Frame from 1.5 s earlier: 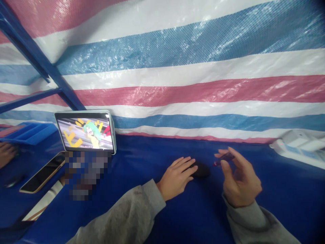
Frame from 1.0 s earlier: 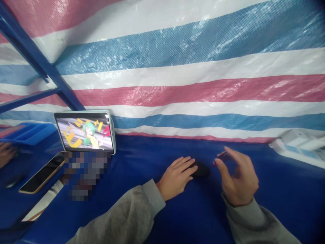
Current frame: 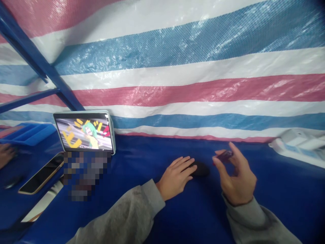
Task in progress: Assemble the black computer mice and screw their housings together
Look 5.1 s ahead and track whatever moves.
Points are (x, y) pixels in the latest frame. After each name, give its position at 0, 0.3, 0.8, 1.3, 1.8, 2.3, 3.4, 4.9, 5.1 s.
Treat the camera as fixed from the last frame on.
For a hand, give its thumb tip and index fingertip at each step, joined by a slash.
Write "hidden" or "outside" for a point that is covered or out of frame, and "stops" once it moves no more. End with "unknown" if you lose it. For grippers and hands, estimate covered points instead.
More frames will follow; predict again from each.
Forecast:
small screwdriver with clear and red handle: (220, 158) (218, 157) (217, 163) (207, 171) hidden hidden hidden (209, 176) (209, 178)
black mouse top shell: hidden hidden hidden (184, 159) (190, 165) (191, 166) (189, 165) (190, 157) (189, 156)
black mouse base: (196, 169) (196, 169) (193, 166) (185, 165) (190, 173) stops
left hand: (193, 177)/(198, 168) (192, 176)/(198, 167) (189, 176)/(195, 163) (184, 163)/(184, 154) (184, 161)/(187, 157) (179, 166)/(184, 163) (179, 162)/(181, 163) (180, 157)/(181, 150) (178, 157)/(180, 147)
right hand: (215, 159)/(229, 143) (214, 158)/(229, 142) (216, 156)/(228, 143) (203, 163)/(206, 158) (192, 174)/(192, 157) (192, 174)/(191, 159) (192, 174)/(191, 159) (202, 161)/(201, 149) (201, 163)/(197, 153)

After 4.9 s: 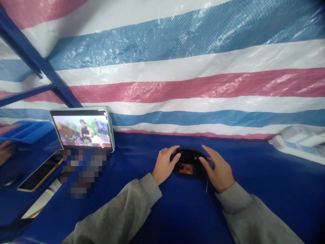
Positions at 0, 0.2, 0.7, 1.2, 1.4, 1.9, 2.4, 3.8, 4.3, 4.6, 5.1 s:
green and orange mouse circuit board: (185, 169) (185, 169) (187, 169) (193, 158) (194, 158) (195, 159) (194, 160) (194, 157) (193, 158) (193, 159) (194, 165)
left hand: (179, 155)/(180, 147) (178, 154)/(179, 145) (184, 171)/(190, 165) (190, 161)/(195, 157) (190, 161)/(195, 155) (186, 162)/(191, 157) (189, 164)/(188, 153) (188, 161)/(188, 151) (188, 162)/(188, 151) (189, 165)/(188, 152) (192, 170)/(195, 161)
right hand: (201, 158)/(201, 146) (200, 160)/(196, 150) (202, 160)/(198, 152) (197, 164)/(196, 152) (199, 163)/(198, 152) (200, 165)/(200, 153) (202, 165)/(200, 157) (200, 163)/(201, 152) (200, 164)/(201, 153) (201, 164)/(199, 158) (202, 164)/(200, 170)

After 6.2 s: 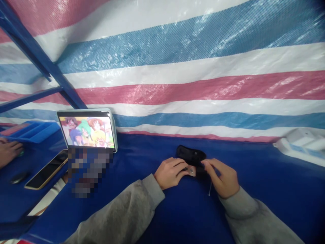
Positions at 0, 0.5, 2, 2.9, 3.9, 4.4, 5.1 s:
black mouse top shell: (191, 154) (191, 154) (191, 154) (191, 154) (192, 163) (194, 166) (192, 168)
left hand: (190, 172)/(189, 167) (189, 170)/(189, 166) (189, 170)/(189, 166) (189, 169)/(188, 167) (192, 172)/(189, 152) (190, 180)/(190, 150) (190, 180)/(190, 151)
right hand: (207, 164)/(202, 164) (206, 164)/(202, 164) (205, 164)/(201, 164) (205, 162)/(201, 158) (202, 168)/(201, 154) (200, 172)/(195, 157) (198, 174)/(190, 162)

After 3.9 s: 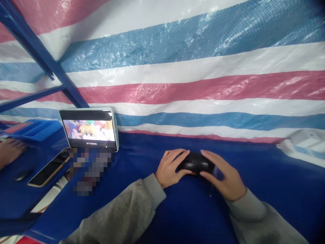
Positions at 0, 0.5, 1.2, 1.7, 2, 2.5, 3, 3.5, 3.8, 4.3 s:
small screwdriver with clear and red handle: (214, 175) hidden hidden hidden hidden hidden (213, 174) (218, 163) (214, 161) (212, 163)
black mouse base: (196, 174) (196, 174) (195, 175) (194, 175) (196, 172) (196, 165) (195, 165) (194, 164) (193, 163) (192, 163)
left hand: (193, 172)/(191, 152) (192, 180)/(191, 150) (191, 180)/(191, 151) (191, 179)/(191, 152) (192, 171)/(188, 151) (193, 172)/(193, 156) (192, 171)/(197, 160) (194, 174)/(196, 163) (198, 181)/(196, 166) (193, 172)/(193, 170)
right hand: (204, 169)/(203, 155) (202, 172)/(197, 157) (199, 174)/(192, 162) (199, 175)/(192, 161) (201, 171)/(196, 158) (203, 166)/(199, 157) (209, 165)/(210, 159) (221, 155)/(228, 145) (215, 161)/(230, 150) (213, 163)/(230, 156)

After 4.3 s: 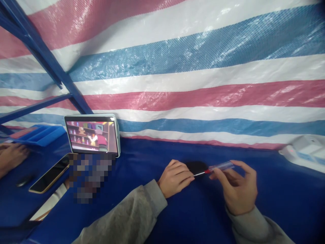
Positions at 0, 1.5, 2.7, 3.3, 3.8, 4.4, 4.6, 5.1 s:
small screwdriver with clear and red handle: (213, 169) (212, 170) (231, 168) (227, 165) (220, 165) (225, 164) (224, 164) (212, 170)
black mouse base: (194, 169) (194, 169) (199, 172) stops
left hand: (195, 178)/(195, 176) (189, 171)/(192, 170) (190, 176)/(200, 171) (195, 180)/(201, 172) (194, 180)/(200, 171) (193, 179)/(201, 171) (193, 179)/(200, 171) (199, 184)/(198, 172)
right hand: (214, 170)/(231, 163) (213, 171)/(233, 167) (227, 169)/(251, 158) (224, 165)/(238, 154) (217, 165)/(230, 156) (224, 163)/(236, 151) (224, 163)/(235, 152) (214, 173)/(230, 163)

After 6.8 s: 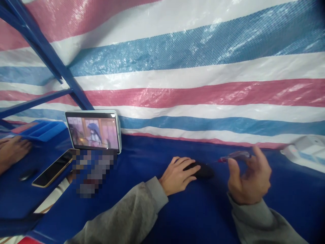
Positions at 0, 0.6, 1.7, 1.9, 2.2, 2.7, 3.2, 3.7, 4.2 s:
small screwdriver with clear and red handle: (228, 159) (226, 161) (221, 162) (220, 163) (222, 164) (223, 166) stops
right hand: (228, 158)/(257, 147) (224, 159)/(240, 146) (220, 161)/(231, 149) (220, 164)/(228, 151) (224, 164)/(227, 153) (223, 168)/(230, 158) (223, 167)/(231, 158) (227, 167)/(231, 157) (223, 169)/(230, 160)

